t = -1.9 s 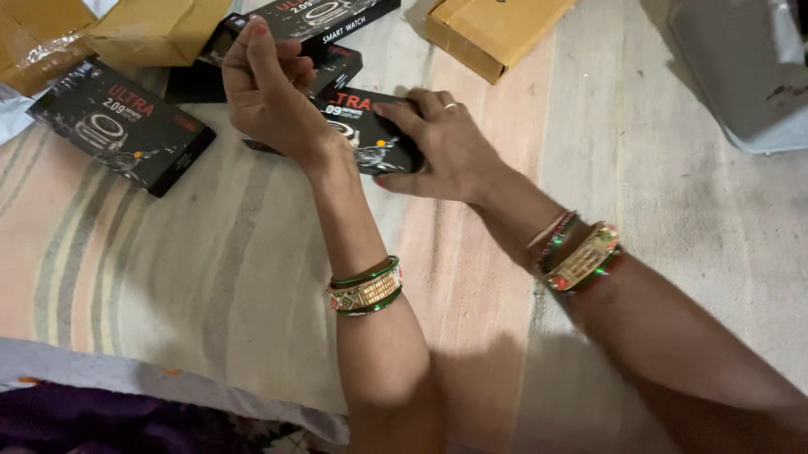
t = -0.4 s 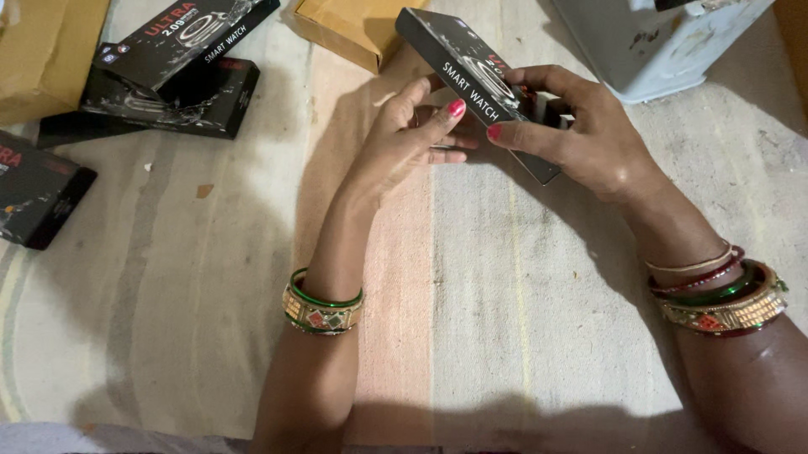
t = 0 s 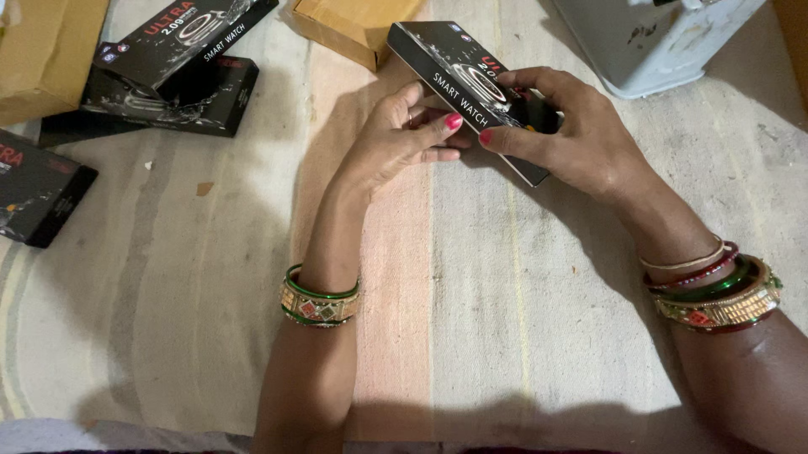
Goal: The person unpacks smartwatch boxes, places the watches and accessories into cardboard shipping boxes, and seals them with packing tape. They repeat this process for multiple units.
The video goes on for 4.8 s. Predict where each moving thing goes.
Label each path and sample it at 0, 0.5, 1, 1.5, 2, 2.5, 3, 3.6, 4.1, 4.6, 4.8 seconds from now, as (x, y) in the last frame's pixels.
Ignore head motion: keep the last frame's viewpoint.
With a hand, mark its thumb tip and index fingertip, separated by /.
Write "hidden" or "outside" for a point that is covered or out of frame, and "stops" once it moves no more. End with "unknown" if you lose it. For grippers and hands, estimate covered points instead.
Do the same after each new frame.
black smartwatch box lid: (475, 96) (480, 95) (516, 68) (566, 58) stops
white smartwatch box tray: (462, 116) (461, 129) (433, 115) (440, 94) (436, 96) (514, 86) (506, 78) (482, 86) (409, 85) (353, 98) (356, 99)
smartwatch body: hidden hidden (482, 163) (476, 148) (466, 150) hidden hidden hidden (520, 143) (520, 143) (519, 134)
orange watch strap: hidden hidden (412, 111) (421, 91) (417, 91) hidden hidden (528, 29) (547, 49) stops
white paper leaflet: hidden hidden (442, 81) (453, 68) (449, 73) hidden hidden hidden (491, 62) stops
left hand: (456, 121)/(455, 96) (447, 130)/(443, 101) (402, 110)/(409, 102) (403, 73)/(417, 59) (392, 89)/(357, 76) (480, 125)/(480, 88) (427, 91)/(423, 75) (393, 62)/(395, 63) (341, 56)/(380, 35) (340, 56)/(370, 43) (342, 55)/(372, 38)
right hand: (487, 142)/(510, 85) (498, 132)/(515, 71) (522, 96)/(532, 71) (446, 193)/(466, 94) (460, 194)/(471, 103) (540, 74)/(563, 16) (486, 161)/(540, 56) (542, 79)/(549, 50) (459, 158)/(464, 88) (527, 111)/(535, 82) (507, 161)/(509, 109)

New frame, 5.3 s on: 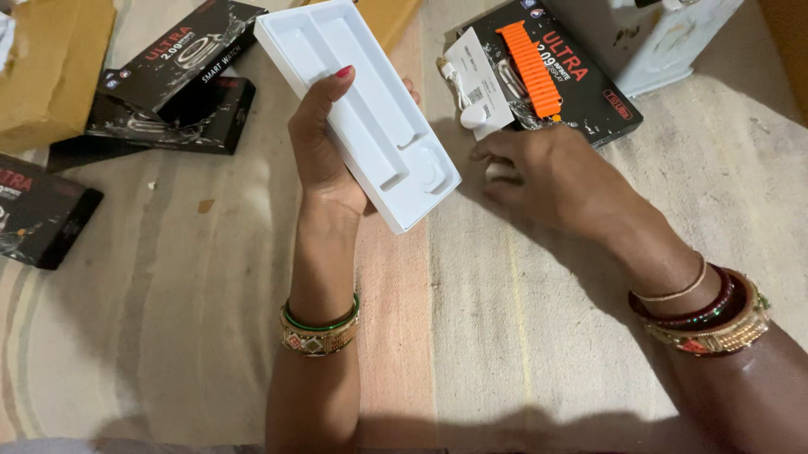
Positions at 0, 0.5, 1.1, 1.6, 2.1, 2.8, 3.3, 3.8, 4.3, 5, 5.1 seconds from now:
white smartwatch box tray: (357, 113) (362, 111) (372, 117) (412, 130) (410, 129) (414, 135) (408, 136) (416, 135) (421, 134) (446, 139) (445, 141)
smartwatch body: (502, 169) (589, 99) (551, 134) (514, 120) (480, 168) (469, 185) (451, 186) (455, 187) (457, 188) (442, 190) (440, 191)
orange watch strap: (530, 69) (530, 69) (530, 69) (530, 69) (530, 69) (530, 69) (530, 69) (528, 52) (442, 106) (409, 148) (415, 148)
left hand: (346, 77)/(380, 60) (350, 73)/(382, 55) (347, 71)/(392, 53) (379, 82)/(392, 74) (374, 84)/(386, 78) (382, 90)/(390, 87) (359, 98)/(375, 92) (374, 108)/(388, 99) (376, 103)/(391, 100) (394, 101)/(419, 108) (398, 100)/(421, 105)
right hand: (481, 187)/(473, 153) (662, 3)/(511, 54) (551, 59)/(490, 94) (467, 139)/(450, 125) (470, 169)/(461, 143) (474, 151)/(460, 139) (489, 118)/(484, 83) (557, 74)/(564, 50) (491, 101)/(477, 94) (431, 174)/(447, 147) (432, 172)/(456, 137)

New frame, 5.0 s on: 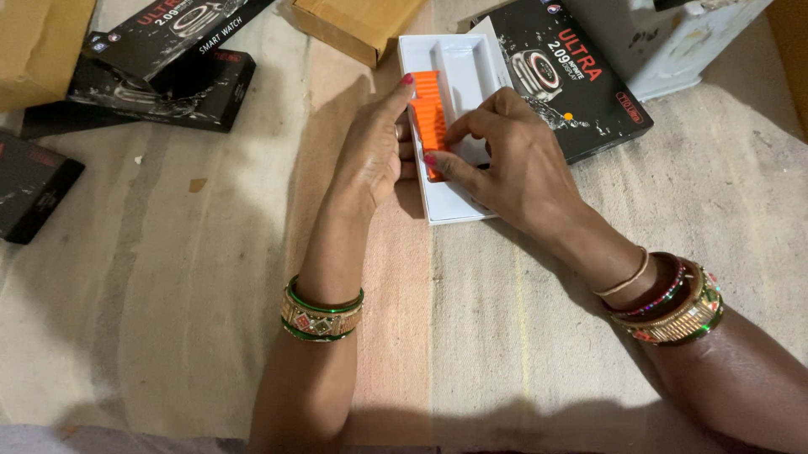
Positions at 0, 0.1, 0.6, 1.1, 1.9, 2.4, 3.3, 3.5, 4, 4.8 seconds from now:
black smartwatch box lid: (562, 76) (562, 76) (562, 76) (562, 76) (562, 76) (562, 76) (562, 76) (562, 76) (546, 46) (426, 127)
white smartwatch box tray: (454, 126) (454, 128) (395, 120) (421, 132) (429, 135) (427, 134) (422, 139) (426, 137) (424, 137) (399, 190)
orange watch strap: (429, 124) (435, 124) (373, 121) (394, 132) (402, 132) (402, 132) (400, 137) (403, 135) (396, 136) hidden
white charging cable: (476, 80) (476, 80) (476, 80) (500, 67) (448, 120) (446, 119) (441, 122) (446, 126) (451, 133) hidden
white paper leaflet: (486, 33) (486, 33) (486, 33) (486, 33) (486, 33) (485, 72) (487, 50) (439, 89) (427, 120) hidden
left hand: (406, 81)/(428, 92) (411, 80)/(432, 89) (353, 94)/(370, 97) (384, 106)/(398, 118) (388, 113)/(397, 131) (387, 111)/(395, 125) (388, 116)/(392, 138) (379, 99)/(372, 117) (378, 110)/(383, 125) (369, 81)/(382, 138)
right hand: (440, 160)/(458, 132) (441, 157)/(468, 122) (506, 100)/(509, 80) (502, 108)/(506, 81) (492, 113)/(519, 63) (493, 111)/(529, 69) (506, 71)/(515, 54) (475, 108)/(462, 95) (486, 121)/(527, 63) (411, 241)/(455, 113)

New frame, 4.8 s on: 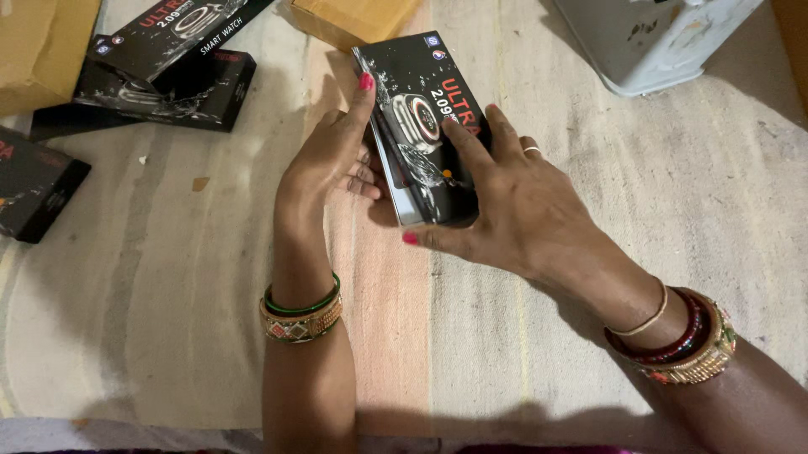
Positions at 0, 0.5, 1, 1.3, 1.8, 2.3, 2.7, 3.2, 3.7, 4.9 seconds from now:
black smartwatch box lid: (427, 126) (419, 131) (452, 105) (524, 53) (513, 68) (556, 76) (563, 66) stops
brown cardboard shipping box with pen mark: (353, 16) (353, 16) (353, 16) (353, 16) outside outside (624, 5) (473, 80) (493, 59) (459, 127)
left hand: (369, 81)/(384, 138) (398, 113)/(396, 138) (408, 91)/(414, 121) (383, 68)/(333, 56) (407, 27)/outside (195, 4)/outside (387, 3)/(483, 79) (416, 79)/(387, 0) (430, 44)/outside (375, 32)/(359, 12)
right hand: (412, 239)/(455, 111) (424, 255)/(434, 133) (496, 107)/(496, 79) (563, 62)/(573, 26) (544, 88)/(567, 38) (587, 63)/(613, 20) (522, 92)/(541, 6) (587, 37)/outside (573, 40)/outside (488, 135)/(485, 33)

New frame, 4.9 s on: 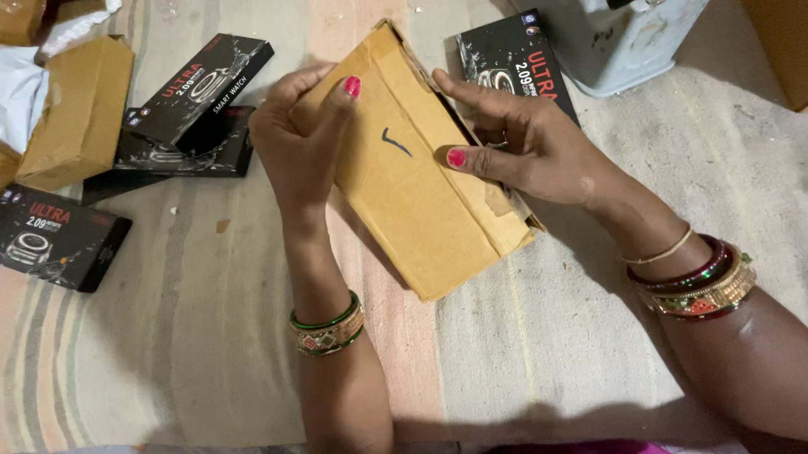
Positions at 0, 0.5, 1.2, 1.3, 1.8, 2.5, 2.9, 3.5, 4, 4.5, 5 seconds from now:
brown cardboard shipping box with pen mark: (417, 164) (413, 195) (425, 186) (425, 187) (416, 192) (408, 191) (412, 189) (410, 198) (406, 199) (398, 207) (405, 207)
strip of clear tape: hidden hidden hidden hidden hidden hidden hidden outside outside (682, 2) (614, 76)
left hand: (347, 91)/(334, 75) (366, 89)/(355, 63) (400, 122)/(362, 50) (389, 133)/(361, 64) (376, 136)/(369, 56) (401, 157)/(381, 94) (398, 156)/(376, 93) (400, 164)/(387, 97) (393, 162)/(378, 96) (393, 169)/(373, 104) (401, 169)/(380, 100)
right hand: (456, 162)/(440, 77) (441, 196)/(424, 108) (444, 204)/(419, 108) (433, 207)/(410, 113) (425, 214)/(402, 125) (415, 217)/(418, 154) outside outside (678, 13)/(678, 27) (678, 27)/(686, 35) (605, 111)/(598, 110)

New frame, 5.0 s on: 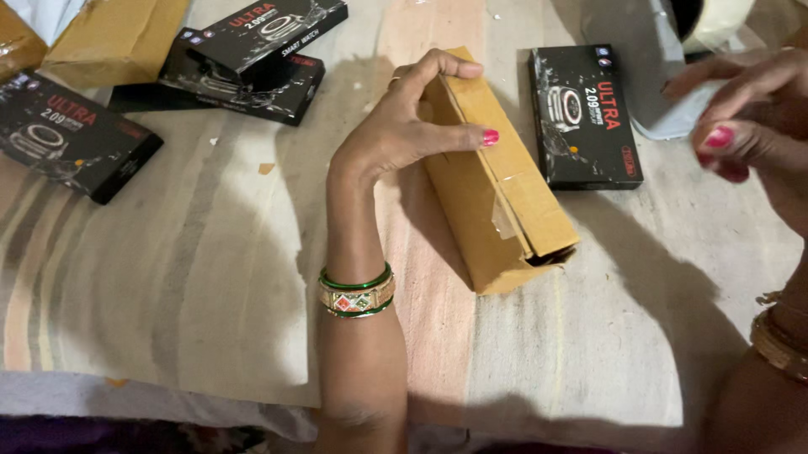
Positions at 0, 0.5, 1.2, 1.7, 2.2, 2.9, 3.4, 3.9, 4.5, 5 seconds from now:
strip of clear tape: (701, 107) (493, 195) (486, 202) (494, 199) (496, 196) (499, 192) (489, 188) (485, 188) (494, 191) (501, 188)
strip of clear tape: hidden hidden hidden hidden hidden hidden (746, 31) (784, 33) (745, 70) (736, 76)
left hand: (484, 144)/(473, 77) (491, 147)/(475, 74) (481, 148)/(468, 74) (476, 146)/(463, 73) (478, 147)/(464, 75) (473, 148)/(466, 76) (468, 149)/(461, 76) (468, 145)/(461, 76) (472, 146)/(466, 74) (479, 151)/(466, 74)
right hand: (686, 136)/(674, 135) (507, 199)/(496, 191) (485, 180)/(502, 66) (470, 223)/(486, 70) (463, 174)/(493, 68) (775, 27)/(786, 41) (772, 22)/(762, 37) outside/(799, 76) (744, 87)/(745, 96) (718, 110)/(719, 117)

